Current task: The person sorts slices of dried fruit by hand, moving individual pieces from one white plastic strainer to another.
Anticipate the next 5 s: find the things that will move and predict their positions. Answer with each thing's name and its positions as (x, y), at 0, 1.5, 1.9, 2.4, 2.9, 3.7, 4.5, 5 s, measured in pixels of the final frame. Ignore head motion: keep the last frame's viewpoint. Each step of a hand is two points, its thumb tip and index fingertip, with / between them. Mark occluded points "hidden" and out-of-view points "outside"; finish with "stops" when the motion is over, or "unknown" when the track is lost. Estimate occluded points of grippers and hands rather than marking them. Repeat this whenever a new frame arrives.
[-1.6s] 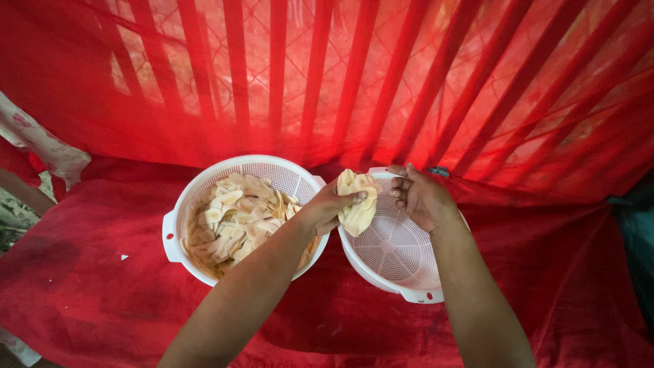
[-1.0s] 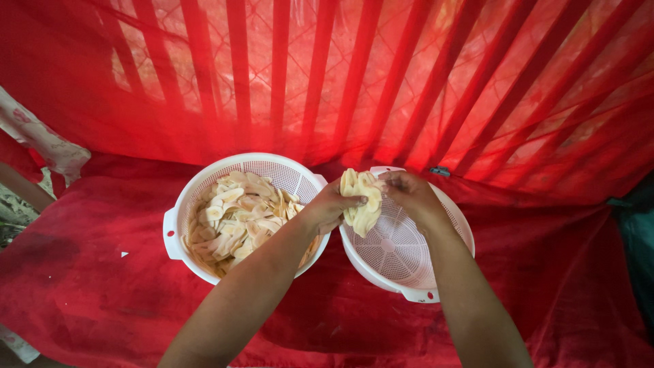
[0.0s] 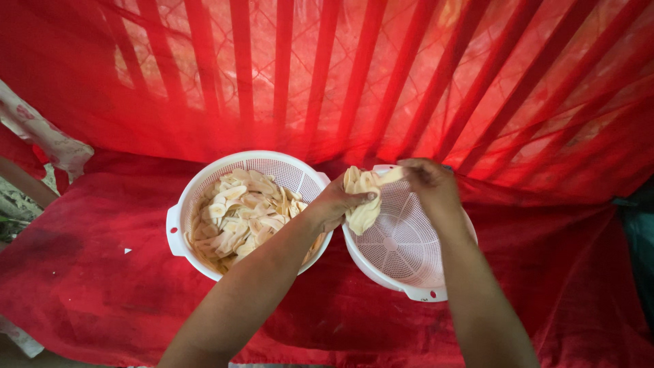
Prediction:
banana slice: (389, 176) (389, 241) stops
right hand: (405, 172)/(402, 165) (393, 196)/(388, 181) (383, 195)/(379, 186) (380, 190)/(383, 177) (381, 188)/(377, 178) (378, 183)/(380, 170) (408, 190)/(402, 174) (373, 210)/(378, 200)

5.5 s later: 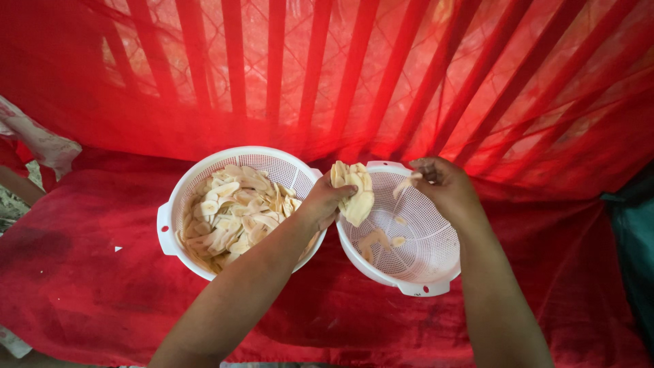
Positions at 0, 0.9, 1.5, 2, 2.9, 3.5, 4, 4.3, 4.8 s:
banana slice: hidden hidden hidden hidden hidden (372, 172) (396, 208) hidden hidden
right hand: (413, 180)/(412, 168) (381, 194)/(381, 189) (363, 183)/(367, 171) (373, 176)/(376, 175) (359, 190)/(360, 185) (378, 160)/(376, 161) (403, 171)/(404, 168) (368, 208)/(374, 193) (393, 200)/(393, 192)

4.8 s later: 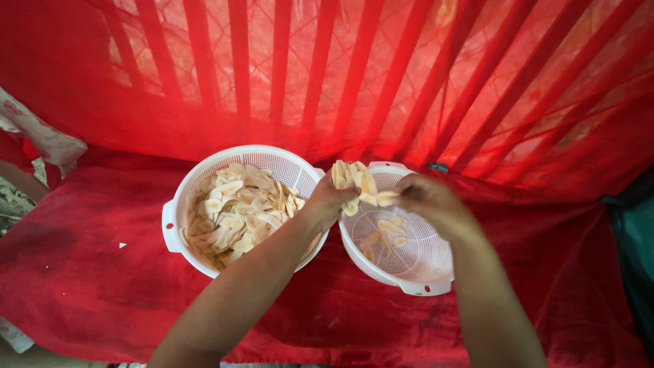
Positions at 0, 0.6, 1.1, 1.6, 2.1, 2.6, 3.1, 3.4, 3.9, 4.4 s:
banana slice: hidden hidden hidden hidden hidden (373, 211) (402, 208) (403, 257) stops
left hand: (360, 191)/(359, 166) (356, 181)/(360, 172) (355, 179)/(358, 172) (358, 181)/(360, 176) (354, 177)/(355, 172) (356, 178)/(359, 173) (355, 178)/(358, 173) (356, 178)/(358, 172) (360, 179)/(362, 175) (357, 183)/(360, 175)
right hand: (396, 200)/(396, 192) (372, 190)/(372, 170) (373, 187)/(378, 182) (383, 200)/(385, 192) (426, 174)/(421, 166) (380, 203)/(375, 188) (407, 206)/(403, 194) (415, 215)/(415, 205) (384, 230)/(376, 226) (391, 208)/(385, 204)

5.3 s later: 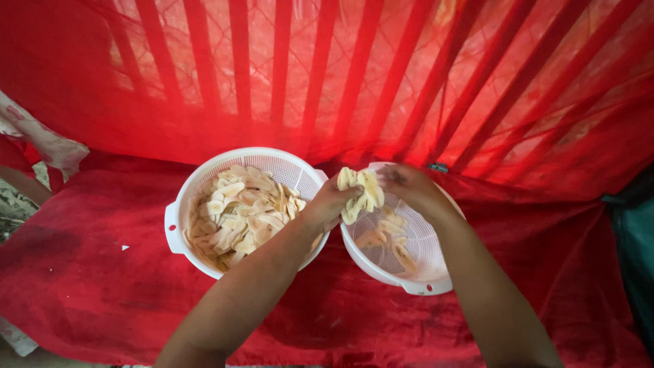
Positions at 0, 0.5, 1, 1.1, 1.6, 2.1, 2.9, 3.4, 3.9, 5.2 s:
banana slice: hidden hidden hidden hidden hidden hidden (365, 202) (410, 252) hidden hidden
left hand: (361, 186)/(364, 178) (362, 196)/(364, 180) (363, 192)/(362, 179) (363, 193)/(362, 180) (364, 194)/(363, 182) (361, 190)/(363, 178) (361, 189)/(366, 182) (349, 182)/(361, 174) (350, 183)/(358, 171) (354, 200)/(361, 167)
right hand: (382, 182)/(379, 177) (394, 176)/(392, 169) (376, 211)/(376, 194) (373, 206)/(377, 193) (371, 210)/(377, 202) (423, 207)/(425, 203) (378, 197)/(377, 193) (403, 208)/(404, 198) (353, 202)/(354, 194) (365, 182)/(365, 174)

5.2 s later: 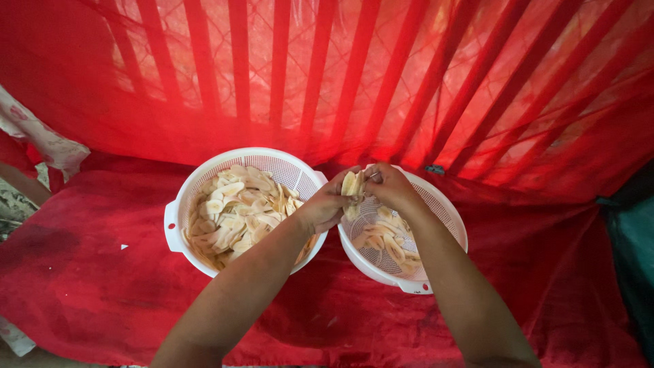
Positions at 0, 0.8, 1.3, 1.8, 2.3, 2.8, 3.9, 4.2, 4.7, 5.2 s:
banana slice: hidden hidden hidden hidden hidden hidden hidden hidden (417, 214) (410, 232)
left hand: (355, 203)/(361, 171) (360, 194)/(364, 172) (353, 190)/(362, 175) (350, 184)/(360, 172) (352, 184)/(361, 178) (349, 184)/(360, 179) (358, 186)/(364, 185) (360, 189)/(364, 186) (354, 189)/(361, 181) (361, 195)/(360, 178)
right hand: (365, 186)/(366, 177) (365, 177)/(374, 172) (368, 182)/(368, 171) (400, 185)/(398, 185) (368, 190)/(370, 180) (381, 212)/(381, 205) (368, 200)/(370, 189) (366, 207)/(373, 201) (416, 200)/(415, 194) (371, 194)/(370, 188)

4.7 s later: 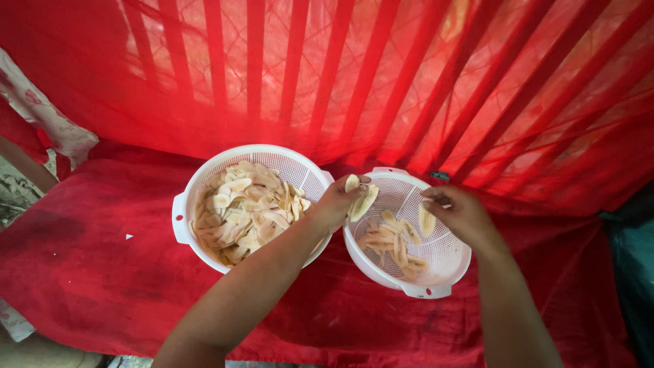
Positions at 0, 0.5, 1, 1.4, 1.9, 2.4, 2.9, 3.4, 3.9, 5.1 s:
bunch of banana slices: (361, 197) (362, 199) (358, 188) (362, 190) (367, 191) (374, 197) (367, 190) (373, 197) (377, 201) (347, 164)
banana slice: (426, 219) (418, 236) hidden hidden hidden hidden hidden hidden hidden hidden
left hand: (363, 190)/(370, 183) (370, 197)/(369, 180) (360, 209)/(368, 173) (364, 211)/(375, 172) (363, 211)/(374, 172) (374, 197)/(384, 192) (358, 185)/(369, 181) (371, 192)/(377, 185) (371, 201)/(380, 184) (338, 154)/(343, 156)
right hand: (425, 205)/(424, 198) (381, 197)/(379, 190) (388, 178)/(389, 176) (364, 182)/(363, 177) (376, 188)/(373, 180) (385, 189)/(382, 180) (417, 187)/(415, 178) (371, 189)/(374, 186) (376, 189)/(381, 183) (406, 190)/(404, 178)

